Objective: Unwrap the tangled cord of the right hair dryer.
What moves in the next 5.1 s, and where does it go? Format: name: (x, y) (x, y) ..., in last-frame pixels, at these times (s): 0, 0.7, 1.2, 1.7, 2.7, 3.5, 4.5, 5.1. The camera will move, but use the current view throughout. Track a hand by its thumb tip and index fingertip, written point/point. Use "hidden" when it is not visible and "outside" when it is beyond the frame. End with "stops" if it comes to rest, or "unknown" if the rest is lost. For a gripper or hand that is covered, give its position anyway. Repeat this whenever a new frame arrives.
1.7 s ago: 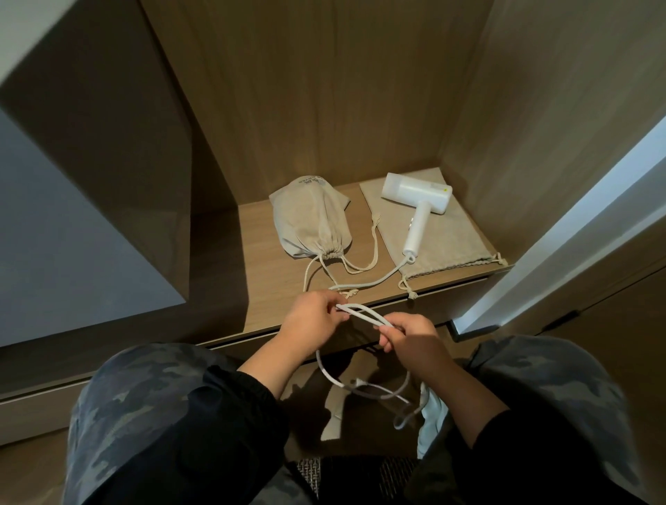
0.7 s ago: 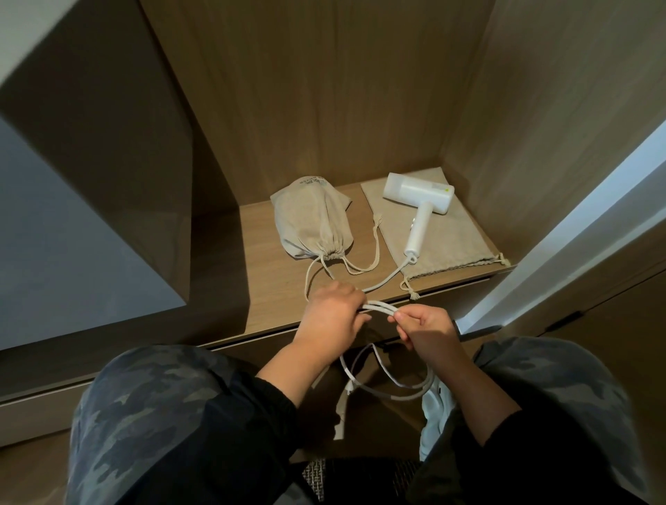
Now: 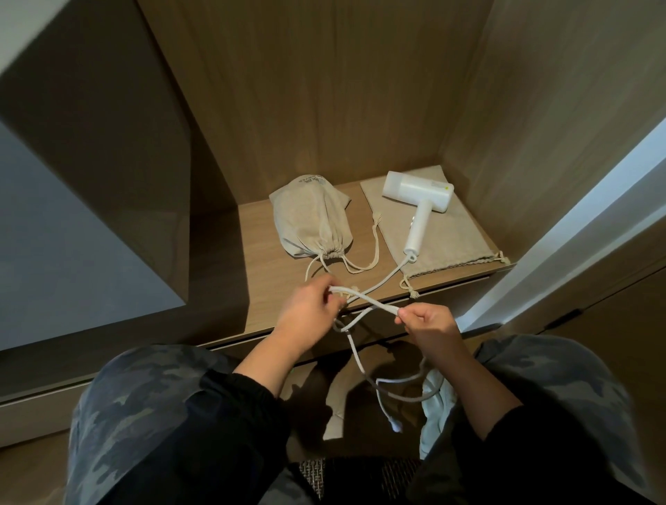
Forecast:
left hand: (344, 293)/(344, 288) (317, 287)/(320, 292) (317, 283)/(328, 292) (368, 309)/(372, 317) (344, 305)/(353, 317) (299, 290)/(305, 294) (365, 316)/(381, 319) (365, 328)/(365, 324)
right hand: (398, 310)/(392, 322) (401, 310)/(393, 323) (407, 308)/(397, 325) (399, 307)/(392, 327) (399, 305)/(391, 323) (421, 305)/(411, 317) (389, 325)/(384, 325) (379, 328)/(385, 344)

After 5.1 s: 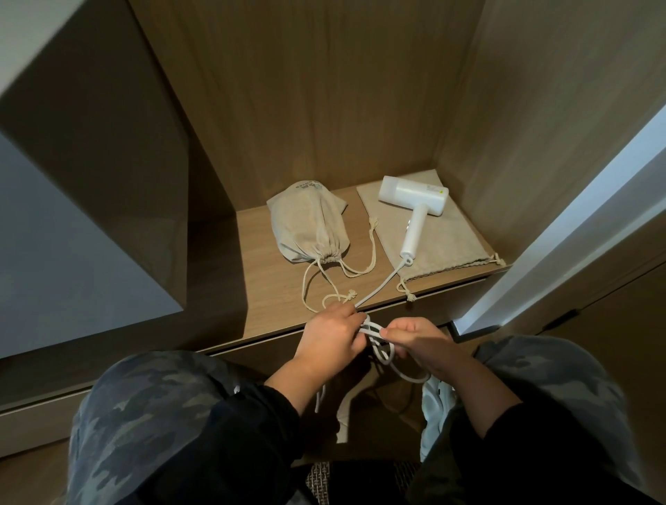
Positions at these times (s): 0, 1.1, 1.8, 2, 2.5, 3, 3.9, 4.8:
left hand: (362, 332)/(362, 327) (315, 282)/(330, 280) (308, 339)/(305, 341) (334, 343)/(336, 327) (346, 297)/(353, 311) (356, 273)/(361, 293) (348, 292)/(354, 302) (343, 312)/(340, 319)
right hand: (376, 331)/(381, 347) (393, 336)/(390, 347) (363, 285)/(355, 298) (366, 270)/(368, 290) (407, 242)/(395, 259) (382, 277)/(372, 269) (430, 279)/(421, 277) (442, 254)/(430, 252)

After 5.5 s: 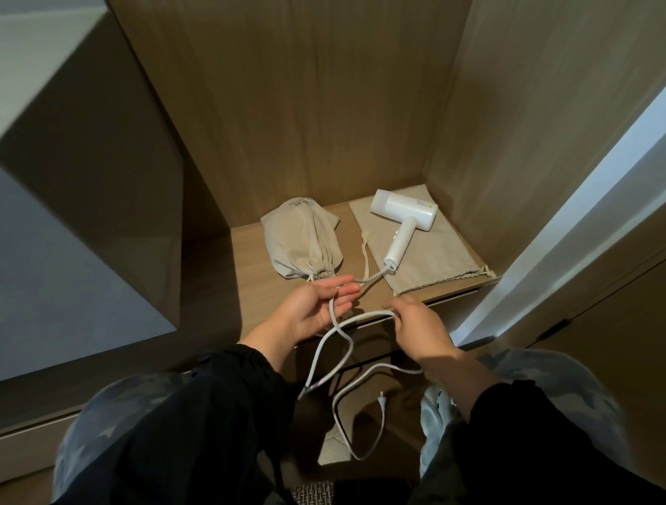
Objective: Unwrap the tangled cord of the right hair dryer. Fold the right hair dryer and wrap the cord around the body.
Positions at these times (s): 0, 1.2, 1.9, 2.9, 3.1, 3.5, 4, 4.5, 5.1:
white folding hair dryer with cord: (406, 217) (401, 218) (400, 216) (401, 212) (403, 211) (403, 211) (384, 210) (354, 210) (333, 266)
left hand: (338, 295)/(356, 281) (355, 297)/(346, 300) (346, 287)/(347, 295) (331, 278)/(332, 252) (342, 277)/(343, 251) (361, 272)/(361, 252) (340, 279)/(348, 248) (326, 256)/(336, 213) (332, 280)/(321, 263)
right hand: (396, 315)/(381, 305) (375, 303)/(374, 314) (383, 294)/(378, 300) (388, 263)/(385, 267) (388, 245)/(403, 245) (386, 249)/(389, 252) (399, 256)/(403, 252) (399, 264)/(402, 246) (390, 305)/(382, 281)

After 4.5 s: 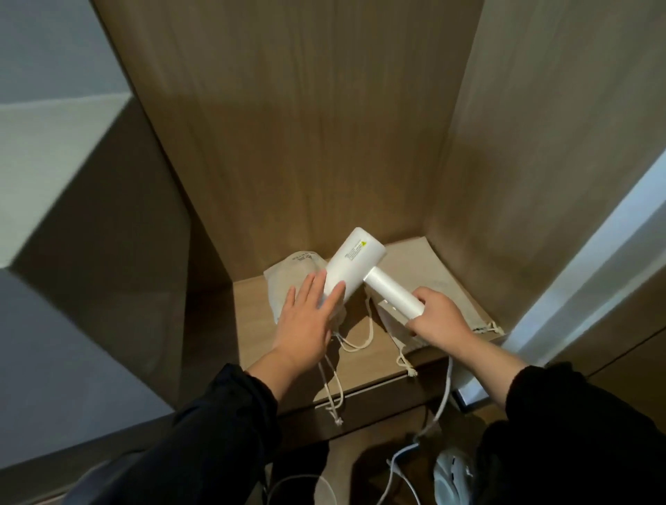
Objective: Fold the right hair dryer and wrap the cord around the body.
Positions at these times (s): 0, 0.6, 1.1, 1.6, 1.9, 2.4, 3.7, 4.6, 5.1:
white folding hair dryer with cord: (359, 271) (339, 333) (341, 370) (353, 371) (344, 392) (333, 405) (380, 454) (380, 443) (376, 439)
left hand: (331, 319)/(341, 275) (340, 352)/(326, 328) (344, 384)/(326, 364) (360, 381)/(340, 370) (352, 392)/(340, 378) (336, 405)/(325, 390) (368, 479)/(358, 387) (358, 467)/(341, 376) (345, 461)/(338, 417)
right hand: (406, 326)/(409, 308) (400, 375)/(390, 347) (390, 386)/(385, 378) (396, 385)/(392, 371) (388, 399)/(381, 399) (370, 399)/(374, 427) (372, 429)/(384, 434) (369, 427)/(380, 421) (369, 409)/(391, 423)

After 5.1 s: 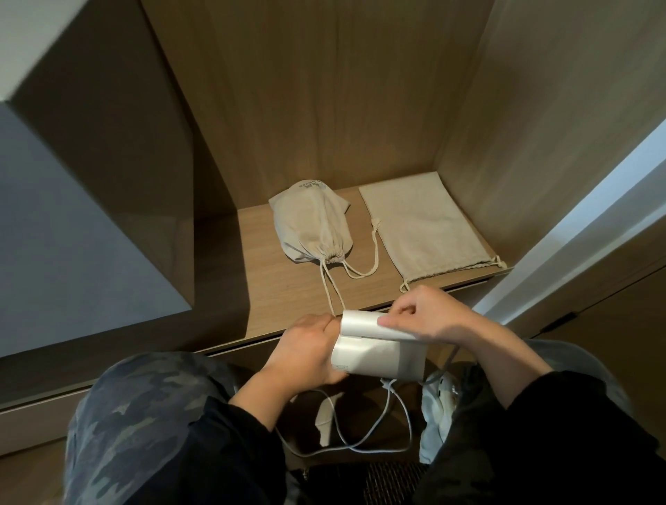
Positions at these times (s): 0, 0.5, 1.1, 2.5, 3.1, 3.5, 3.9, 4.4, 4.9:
white folding hair dryer with cord: (380, 347) (370, 317) (365, 272) (358, 325) (368, 335) (365, 323) (394, 331) (377, 263) (332, 254)
left hand: (349, 366)/(344, 330) (349, 365)/(341, 321) (364, 317)/(354, 302) (332, 347)/(327, 313) (333, 359)/(335, 316) (339, 356)/(335, 307) (360, 354)/(359, 304) (366, 316)/(347, 274) (340, 301)/(311, 274)
right hand: (375, 320)/(396, 333) (429, 277)/(415, 267) (412, 278)/(398, 297) (352, 312)/(383, 303) (378, 279)/(407, 280) (391, 267)/(390, 280) (366, 278)/(389, 287) (385, 299)/(383, 313) (367, 315)/(380, 339)

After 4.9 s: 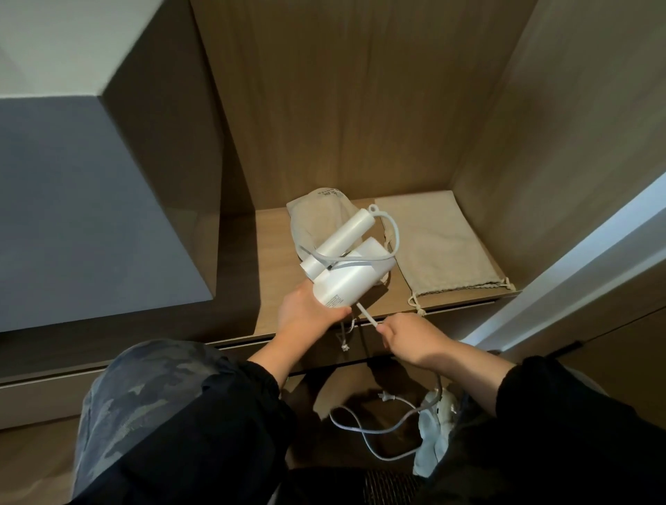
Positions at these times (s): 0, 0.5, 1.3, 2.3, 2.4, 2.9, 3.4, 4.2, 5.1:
white folding hair dryer with cord: (347, 260) (353, 284) (363, 324) (400, 285) (395, 279) (374, 260) (354, 260) (362, 297) (389, 315)
left hand: (350, 306)/(324, 278) (336, 322)/(318, 289) (316, 343)/(325, 309) (370, 324)/(364, 269) (369, 323)/(359, 271) (368, 309)/(345, 276) (351, 306)/(327, 277) (331, 311)/(330, 278) (346, 335)/(348, 295)
right hand: (376, 323)/(386, 347) (383, 324)/(394, 335) (385, 277)/(402, 282) (406, 282)/(408, 285) (406, 286)/(405, 286) (392, 298)/(389, 318) (393, 316)/(393, 321) (396, 278)/(402, 291) (415, 250)/(460, 254)

